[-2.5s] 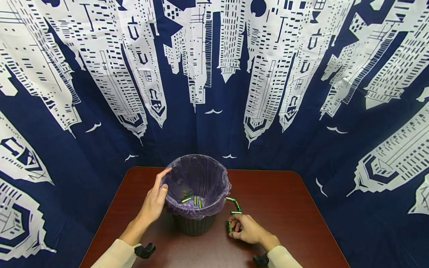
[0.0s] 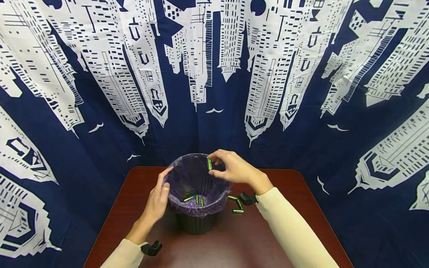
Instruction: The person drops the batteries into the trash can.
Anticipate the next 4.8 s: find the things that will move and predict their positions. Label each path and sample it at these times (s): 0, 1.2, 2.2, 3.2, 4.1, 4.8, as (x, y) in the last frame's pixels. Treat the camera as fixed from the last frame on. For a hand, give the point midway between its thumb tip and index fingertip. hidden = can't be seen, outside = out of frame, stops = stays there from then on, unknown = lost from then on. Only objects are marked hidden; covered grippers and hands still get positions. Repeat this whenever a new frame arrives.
left hand: (175, 176) (178, 178) (179, 178) (183, 174) stops
right hand: (214, 166) (208, 168) (235, 171) (247, 192) (241, 215) (241, 219)

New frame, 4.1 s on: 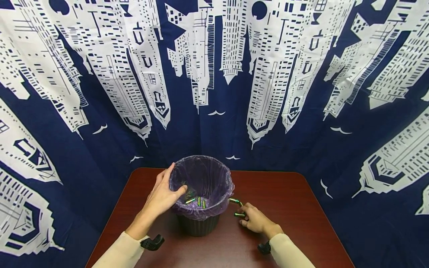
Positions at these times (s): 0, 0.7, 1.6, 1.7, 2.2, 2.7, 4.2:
green battery: (239, 215) (237, 220) (244, 203) (244, 200) (245, 180) (232, 167) hidden
right hand: (243, 217) (242, 222) (248, 205) (249, 201) (249, 181) (236, 168) (203, 166)

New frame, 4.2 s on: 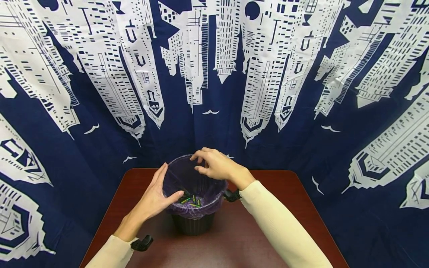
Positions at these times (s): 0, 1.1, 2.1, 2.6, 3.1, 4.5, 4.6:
right hand: (198, 165) (215, 162) (242, 176) (244, 191) (245, 200) (246, 206) (246, 205)

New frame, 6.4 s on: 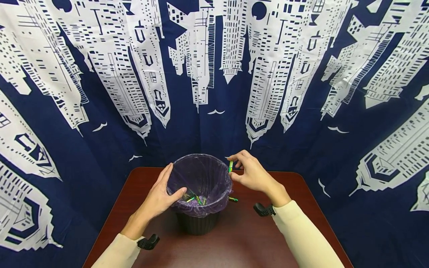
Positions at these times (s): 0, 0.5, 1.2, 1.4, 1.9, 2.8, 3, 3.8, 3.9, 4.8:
green battery: (231, 167) (211, 160) (197, 159) (197, 160) hidden hidden hidden hidden hidden hidden
right hand: (233, 167) (214, 160) (200, 159) (199, 159) (202, 158) (224, 157) (230, 158) (240, 186) (240, 191) (240, 204)

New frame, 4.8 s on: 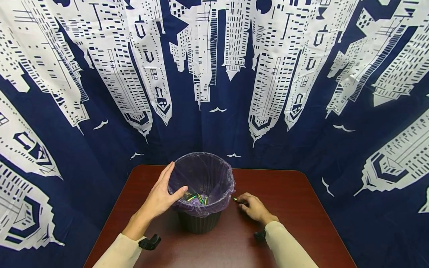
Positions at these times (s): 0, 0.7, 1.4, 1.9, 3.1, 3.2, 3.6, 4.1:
green battery: (237, 200) (241, 206) (244, 197) (252, 182) (231, 160) (227, 158) (211, 155) (199, 156)
right hand: (243, 203) (248, 206) (250, 199) (257, 184) (238, 161) (234, 160) (218, 157) (207, 158)

